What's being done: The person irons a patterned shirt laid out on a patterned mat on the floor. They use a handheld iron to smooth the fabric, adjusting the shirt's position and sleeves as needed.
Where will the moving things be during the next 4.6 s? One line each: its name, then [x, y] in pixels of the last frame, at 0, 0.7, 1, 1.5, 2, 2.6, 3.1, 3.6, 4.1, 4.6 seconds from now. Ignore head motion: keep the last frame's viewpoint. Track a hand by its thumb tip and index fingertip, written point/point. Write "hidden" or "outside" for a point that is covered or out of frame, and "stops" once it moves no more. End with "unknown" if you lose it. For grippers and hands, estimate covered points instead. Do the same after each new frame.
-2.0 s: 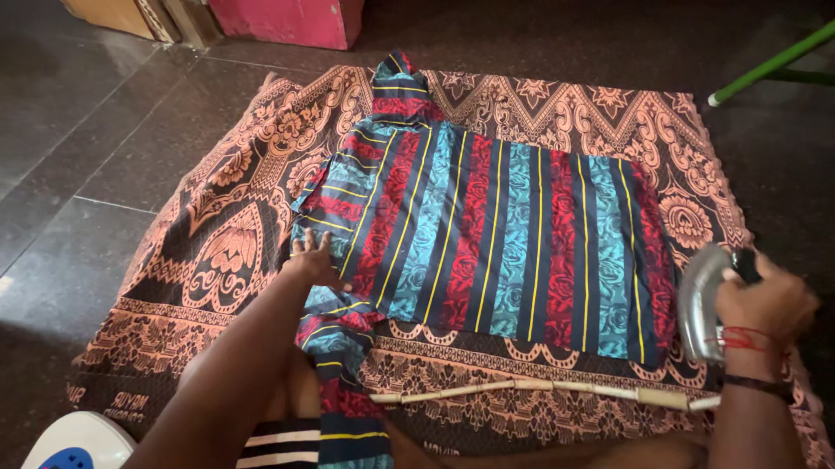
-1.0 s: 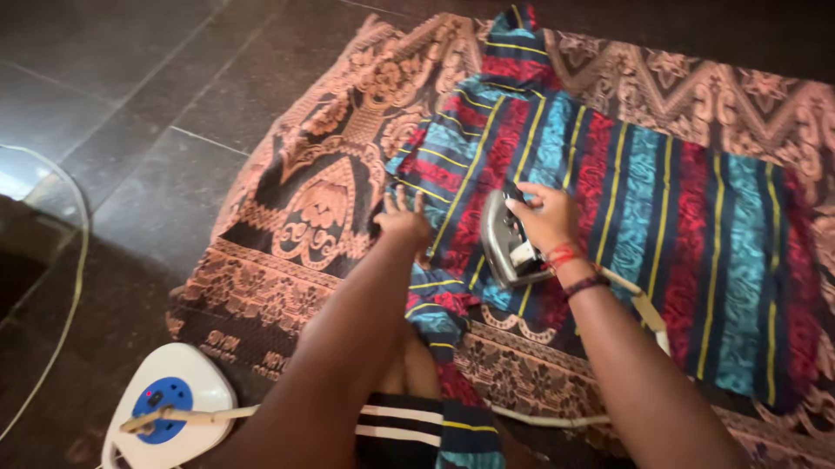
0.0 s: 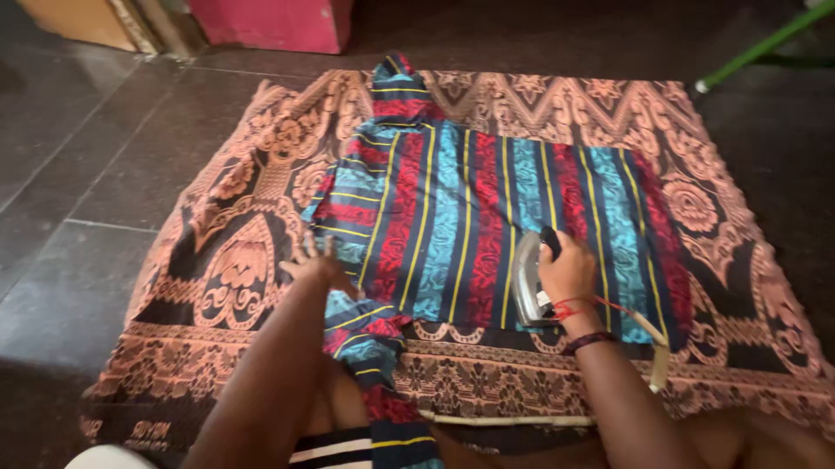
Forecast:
metal clothes iron with black handle: [535, 278] [530, 290] [510, 290] [416, 274] [369, 256] [345, 239] [339, 237] stops
blue and red striped shirt: [485, 232] [495, 230] [497, 226] [494, 228] [476, 215] [470, 209] stops
left hand: [356, 300]/[325, 233] [326, 262]/[311, 262] [325, 255]/[314, 262] [328, 273]/[309, 272] [318, 258]/[295, 256] [292, 226]/[293, 220] [311, 218]/[318, 208] [312, 225]/[317, 211] [306, 226]/[312, 209] [293, 245]/[290, 247]
right hand: [542, 247]/[552, 233] [525, 267]/[527, 239] [505, 272]/[496, 243] [408, 256]/[399, 237] [362, 239]/[356, 221] [339, 222]/[336, 201] [336, 218]/[333, 198] [335, 221]/[334, 201] [328, 220]/[325, 200] [325, 221]/[321, 200]

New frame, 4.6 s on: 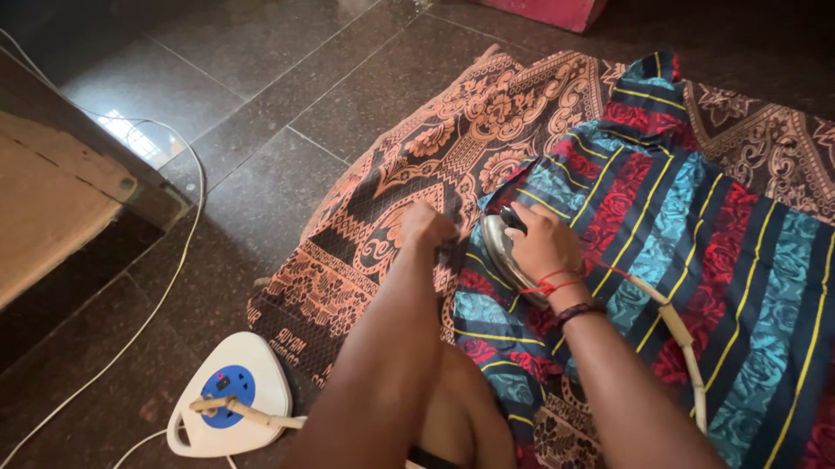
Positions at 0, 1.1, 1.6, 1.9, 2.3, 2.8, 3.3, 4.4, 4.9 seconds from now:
metal clothes iron with black handle: [508, 253] [509, 285] [506, 288] [509, 300] [575, 327] [656, 358] [664, 359] [604, 367] [554, 337]
blue and red striped shirt: [686, 280] [691, 295] [691, 300] [690, 308] [718, 324] [724, 335] [780, 363] [711, 309] [700, 307]
left hand: [448, 231]/[444, 232] [456, 295]/[441, 285] [453, 300]/[444, 300] [452, 299]/[444, 301] [451, 298]/[442, 300] [479, 290]/[470, 280] outside/[532, 416] [456, 307]/[445, 312] [448, 305]/[439, 307]
right hand: [505, 231]/[509, 206] [507, 265]/[500, 242] [503, 266]/[500, 245] [505, 278]/[497, 254] [571, 301]/[569, 276] [668, 327]/[683, 305] [673, 325]/[684, 305] [598, 341]/[591, 312] [541, 314]/[535, 288]

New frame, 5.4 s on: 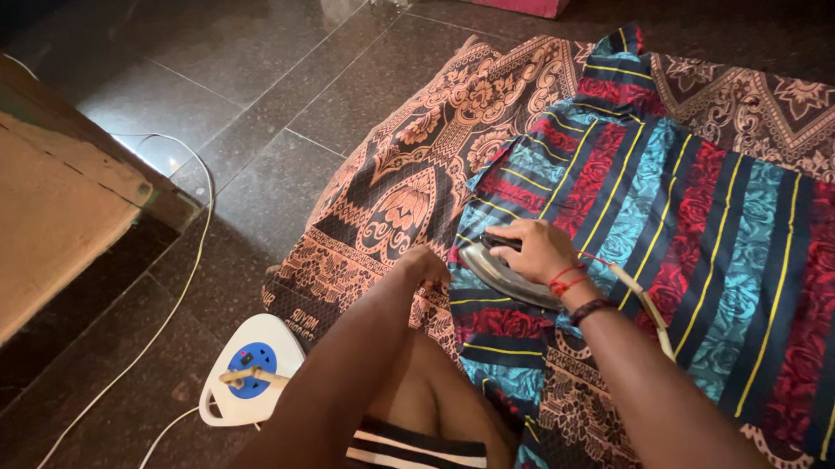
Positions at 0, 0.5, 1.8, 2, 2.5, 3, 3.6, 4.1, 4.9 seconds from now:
metal clothes iron with black handle: [506, 270] [496, 256] [507, 272] [511, 266] [553, 289] [657, 315] [722, 333] [734, 330] outside
left hand: [448, 282]/[440, 284] [447, 283]/[436, 283] [451, 284]/[439, 282] [448, 288]/[437, 283] [445, 282]/[434, 279] [445, 279]/[427, 270] [456, 256]/[449, 227] [614, 356]/[621, 298] [618, 362]/[634, 305]
right hand: [493, 247]/[490, 229] [484, 231]/[486, 210] [492, 252]/[489, 237] [496, 243]/[497, 228] [539, 257]/[544, 238] [653, 277]/[665, 256] [736, 293]/[755, 279] [753, 294]/[773, 278] outside

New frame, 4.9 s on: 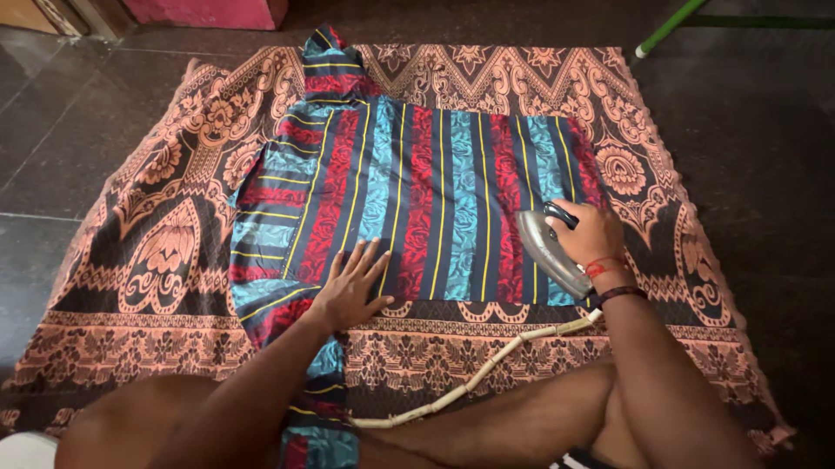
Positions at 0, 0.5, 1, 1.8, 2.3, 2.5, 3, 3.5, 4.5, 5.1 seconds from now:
metal clothes iron with black handle: [552, 250] [552, 243] [554, 244] [556, 250] [545, 262] [544, 244] [529, 256] [511, 274] [559, 257] [599, 258]
left hand: [396, 301]/[391, 251] [399, 310]/[413, 288] [386, 301]/[393, 297] [386, 284]/[368, 236] [376, 282]/[359, 236] [367, 280]/[344, 237] [343, 256]/[310, 228] [380, 275]/[378, 251] [371, 289]/[372, 262] [367, 290]/[369, 262]
right hand: [550, 220]/[555, 201] [551, 213]/[559, 196] [553, 215]/[561, 196] [548, 217]/[554, 202] [527, 237]/[532, 223] [534, 208]/[546, 202] [512, 227]/[517, 222] [494, 261]/[494, 249] [555, 226]/[569, 212] [606, 230]/[625, 219]

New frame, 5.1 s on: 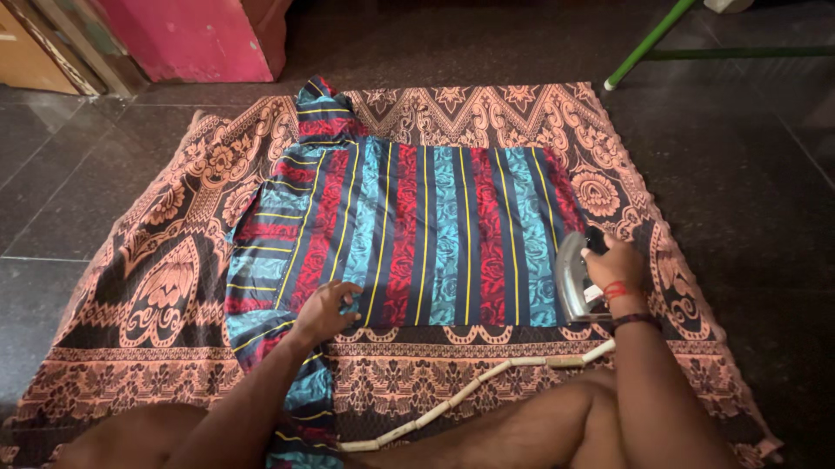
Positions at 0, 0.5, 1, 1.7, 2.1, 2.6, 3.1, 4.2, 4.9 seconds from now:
metal clothes iron with black handle: [581, 276] [574, 255] [569, 266] [584, 261] [585, 260] [608, 255] [625, 252] [572, 248] [556, 261]
left hand: [358, 318]/[358, 291] [406, 329]/[409, 295] [487, 320]/[510, 291] [543, 260]/[550, 237] [545, 263]/[547, 233] [543, 265]/[544, 235] [584, 313]/[579, 275] [504, 271]/[488, 239] [505, 277]/[487, 246]
right hand: [584, 249]/[601, 237] [578, 227]/[591, 224] [570, 236]/[581, 225] [588, 234]/[592, 228] [589, 235]/[596, 225] [616, 227]/[625, 218] [637, 225]/[650, 215] [582, 215]/[592, 215] [553, 224]/[568, 214]

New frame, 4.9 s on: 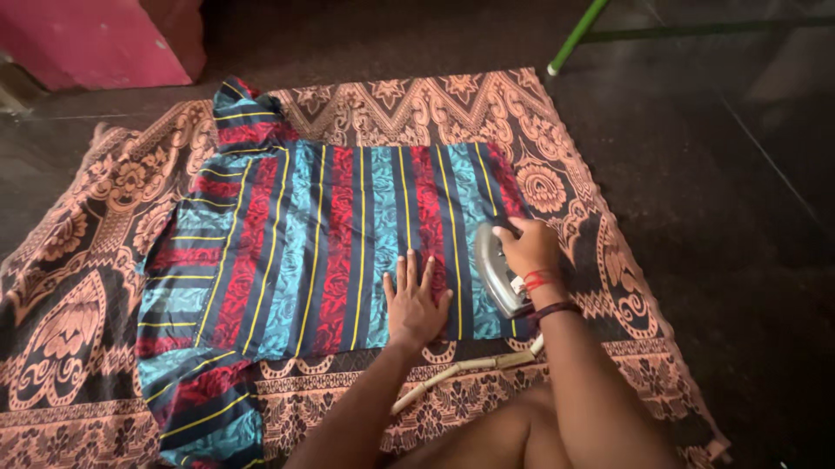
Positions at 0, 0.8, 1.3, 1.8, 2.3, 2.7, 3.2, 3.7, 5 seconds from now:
metal clothes iron with black handle: [501, 267] [462, 258] [406, 276] [334, 289] [370, 261] [473, 264] [575, 274] [598, 298] [604, 291]
blue and red striped shirt: [337, 250] [337, 250] [337, 250] [337, 250] [337, 250] [337, 250] [337, 250] [357, 252] [344, 254]
left hand: [448, 288]/[428, 255] [255, 295]/[223, 267] [250, 294]/[218, 268] [251, 296]/[216, 270] [252, 297]/[220, 270] [250, 295]/[219, 268] [254, 298]/[223, 265] [185, 365]/[169, 371] [180, 375]/[160, 389]
right hand: [496, 228]/[511, 216] [456, 233]/[462, 218] [401, 247]/[403, 234] [325, 269]/[318, 254] [361, 231]/[368, 215] [474, 233]/[482, 216] [582, 242]/[596, 226] [573, 269]/[598, 258] [542, 324]/[548, 322]

